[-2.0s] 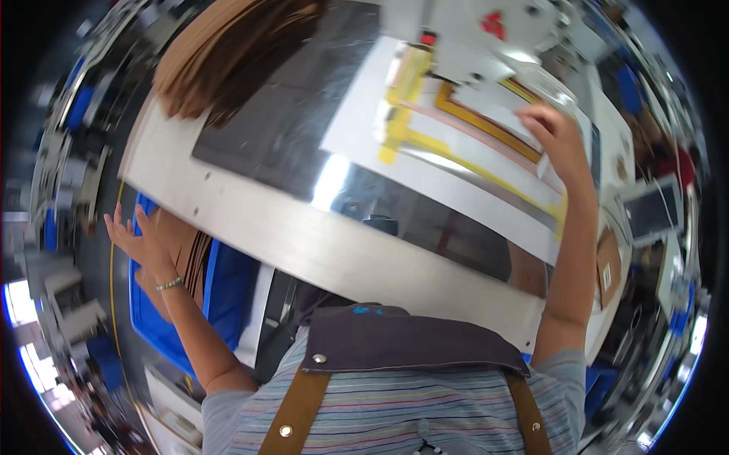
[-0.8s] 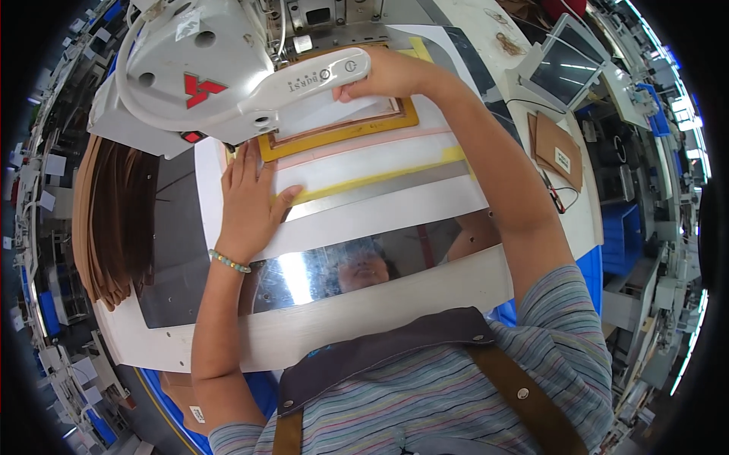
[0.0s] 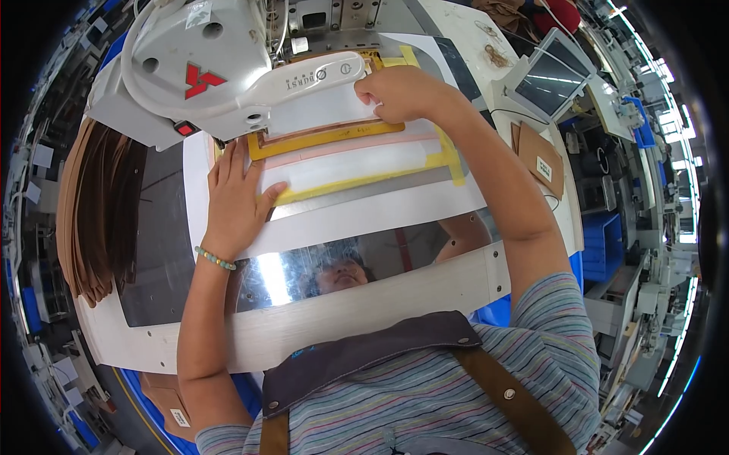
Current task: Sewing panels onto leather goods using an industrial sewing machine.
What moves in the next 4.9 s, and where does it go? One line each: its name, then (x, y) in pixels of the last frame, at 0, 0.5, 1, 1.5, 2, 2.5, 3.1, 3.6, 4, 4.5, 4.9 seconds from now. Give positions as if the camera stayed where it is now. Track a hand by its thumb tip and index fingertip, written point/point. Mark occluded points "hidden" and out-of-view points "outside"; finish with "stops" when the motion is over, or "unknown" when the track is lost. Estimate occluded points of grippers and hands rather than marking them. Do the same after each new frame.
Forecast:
large brown leather panel: hidden hidden hidden hidden hidden hidden (63, 224) (63, 194) (95, 200) (156, 226) (163, 224)
left hand: (281, 184)/(258, 152) (279, 183)/(258, 149) (280, 182)/(258, 146) (282, 182)/(258, 148) (283, 183)/(259, 149) (283, 181)/(259, 149) (223, 182)/(199, 149) (64, 188)/(67, 187) (119, 229)/(118, 223) (178, 272)/(173, 254) (154, 292)/(149, 287)
right hand: (384, 109)/(376, 103) (382, 104)/(373, 103) (383, 108)/(375, 104) (388, 110)/(381, 110) (389, 108)/(381, 113) (354, 73)/(350, 75) (344, 108)/(333, 110) (389, 100)/(378, 99) (353, 137)/(336, 133) (240, 231)/(234, 219) (257, 219)/(243, 214)

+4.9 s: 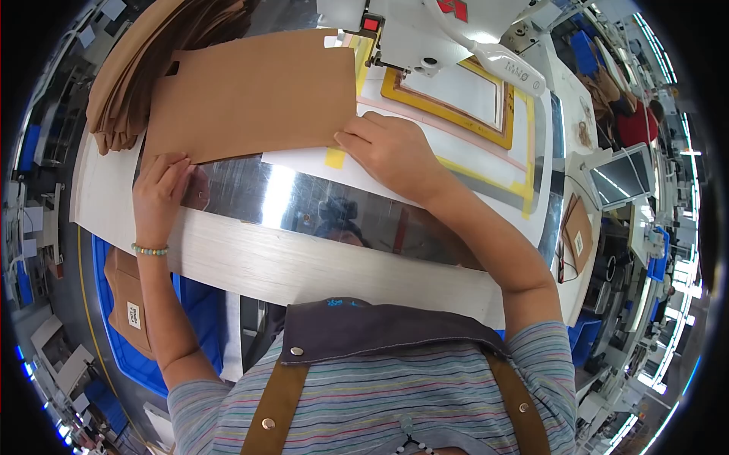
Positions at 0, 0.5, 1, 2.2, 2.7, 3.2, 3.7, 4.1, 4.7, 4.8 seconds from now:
large brown leather panel: (253, 99) (264, 89) (419, 85) (489, 105) (456, 93) (451, 93) (502, 116) (508, 121) (482, 106) (482, 111)
small brown pocket panel with white label: (578, 234) (578, 234) (578, 234) (578, 234) (578, 234) (578, 234) (578, 234) (578, 232) (450, 88) (438, 82)
left hand: (184, 168)/(183, 160) (150, 167)/(156, 153) (273, 97)/(289, 83) (337, 116)/(354, 87) (348, 121)/(356, 90) (339, 117)/(342, 88) (324, 109)/(335, 85) (322, 105)/(335, 81) (360, 76)/(364, 64) (368, 73)/(374, 62)
right hand: (352, 149)/(342, 137) (365, 147)/(354, 136) (490, 156)/(490, 153) (521, 181)/(524, 158) (522, 186)/(525, 164) (521, 184)/(523, 162) (557, 183)/(564, 168) (578, 237)/(579, 239) (465, 89)/(458, 78) (450, 84)/(447, 77)

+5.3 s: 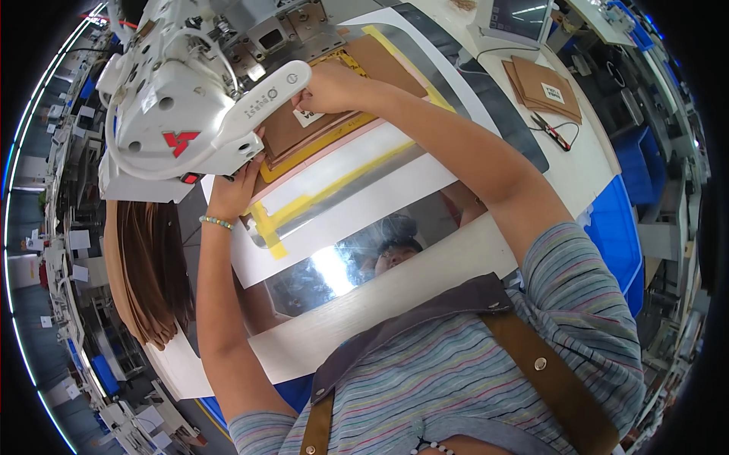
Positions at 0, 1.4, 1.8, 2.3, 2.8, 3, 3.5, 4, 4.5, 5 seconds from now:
small brown pocket panel with white label: (308, 114) (316, 105) (313, 106) (302, 102) (309, 107) (315, 117) (318, 150) (335, 158) (328, 160) (328, 160)
left hand: (259, 158)/(262, 137) (242, 155)/(248, 136) (250, 148)/(252, 127) (238, 156)/(228, 133) (241, 163)/(236, 143) (229, 172)/(227, 156) (252, 218)/(252, 205) outside outside outside
right hand: (303, 105)/(298, 107) (293, 152)/(273, 160) (296, 151)/(274, 162) (288, 150)/(270, 159) (279, 138)/(265, 141) (278, 136)/(262, 138) (294, 153)/(276, 157) (336, 143)/(318, 141) (387, 128)/(365, 111) (387, 128)/(361, 112)

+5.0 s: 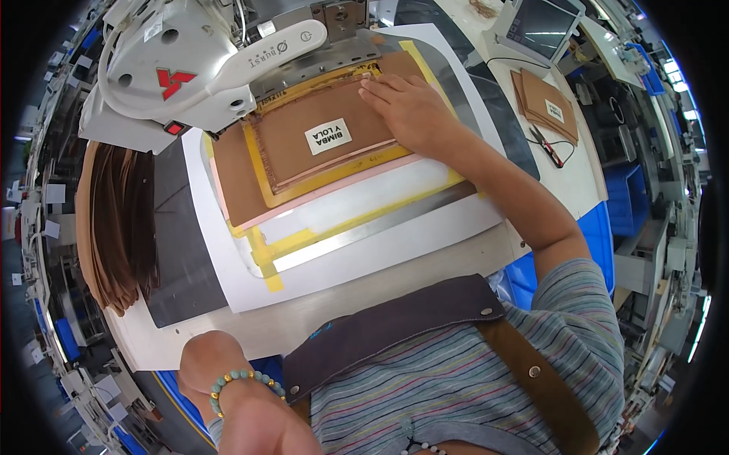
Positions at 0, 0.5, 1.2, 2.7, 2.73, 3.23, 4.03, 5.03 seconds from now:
left hand: outside (322, 211)/(321, 174) (297, 173)/(282, 138) (255, 205)/(255, 173) (260, 208)/(261, 176) (272, 212)/(272, 175) (265, 175)/(264, 142) (162, 178)/(151, 165)
right hand: (386, 113)/(363, 93) (372, 119)/(354, 95) (332, 132)/(314, 111) (300, 184)/(272, 179) (301, 188)/(273, 183) (300, 193)/(284, 187) (303, 170)/(276, 159) (295, 182)/(285, 180)

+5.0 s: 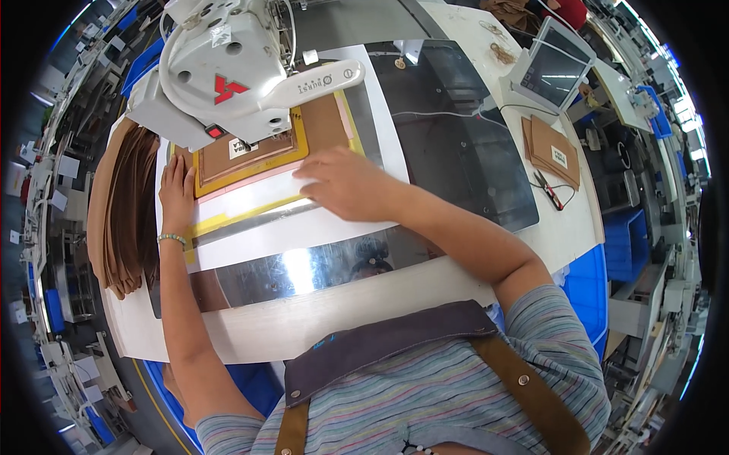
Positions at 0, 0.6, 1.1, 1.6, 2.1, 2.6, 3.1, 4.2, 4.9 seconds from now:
large brown leather panel: (253, 144) (253, 144) (326, 116) (239, 157) (117, 345) (198, 386) (194, 398) (190, 395) (190, 395)
small brown pocket panel with white label: (245, 146) (245, 146) (245, 146) (234, 151) (125, 357) (198, 396) hidden (191, 399) (191, 399)
white backing sheet: hidden hidden hidden hidden hidden hidden (365, 159) (317, 124) (340, 115)
left hand: (188, 171)/(179, 156) (197, 169)/(191, 161) (249, 153)/(242, 140) (164, 176)/(170, 189) (121, 414)/(128, 423) (220, 433)/(215, 440) (191, 387)/(175, 378) (303, 197)/(290, 162) (309, 183)/(285, 151)
right hand: (319, 199)/(310, 195) (316, 187)/(315, 180) (341, 184)/(342, 167) (333, 187)/(339, 167) (362, 163)/(365, 156) (370, 151)/(375, 149) (363, 168)/(363, 164) (330, 130)/(327, 124) (380, 97)/(377, 95)

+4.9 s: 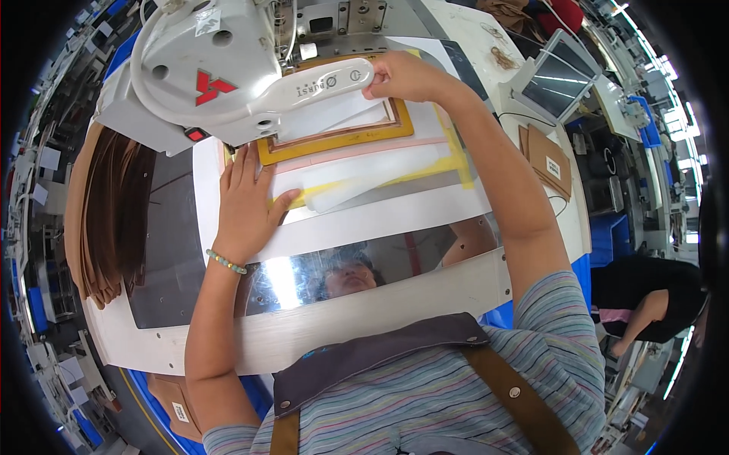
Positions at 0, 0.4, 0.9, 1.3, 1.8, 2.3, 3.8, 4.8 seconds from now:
white backing sheet: (328, 115) (330, 113) (331, 113) (356, 104) (361, 104) (333, 113) (333, 113) hidden
large brown leather panel: hidden hidden hidden hidden (70, 234) (68, 231) (184, 204) (345, 117)
left hand: (294, 189)/(269, 154) (295, 189)/(269, 154) (296, 187)/(270, 154) (300, 188)/(275, 158) (302, 187)/(274, 151) (98, 170)/(91, 165) (160, 286)/(157, 276) (243, 196)/(245, 172)
right hand: (372, 97)/(369, 95) (390, 115)/(388, 117) (381, 95)/(386, 96) (283, 128)/(278, 129) (310, 123)/(308, 125) (382, 131)/(359, 124) (280, 201)/(273, 198) (441, 158)/(443, 132)

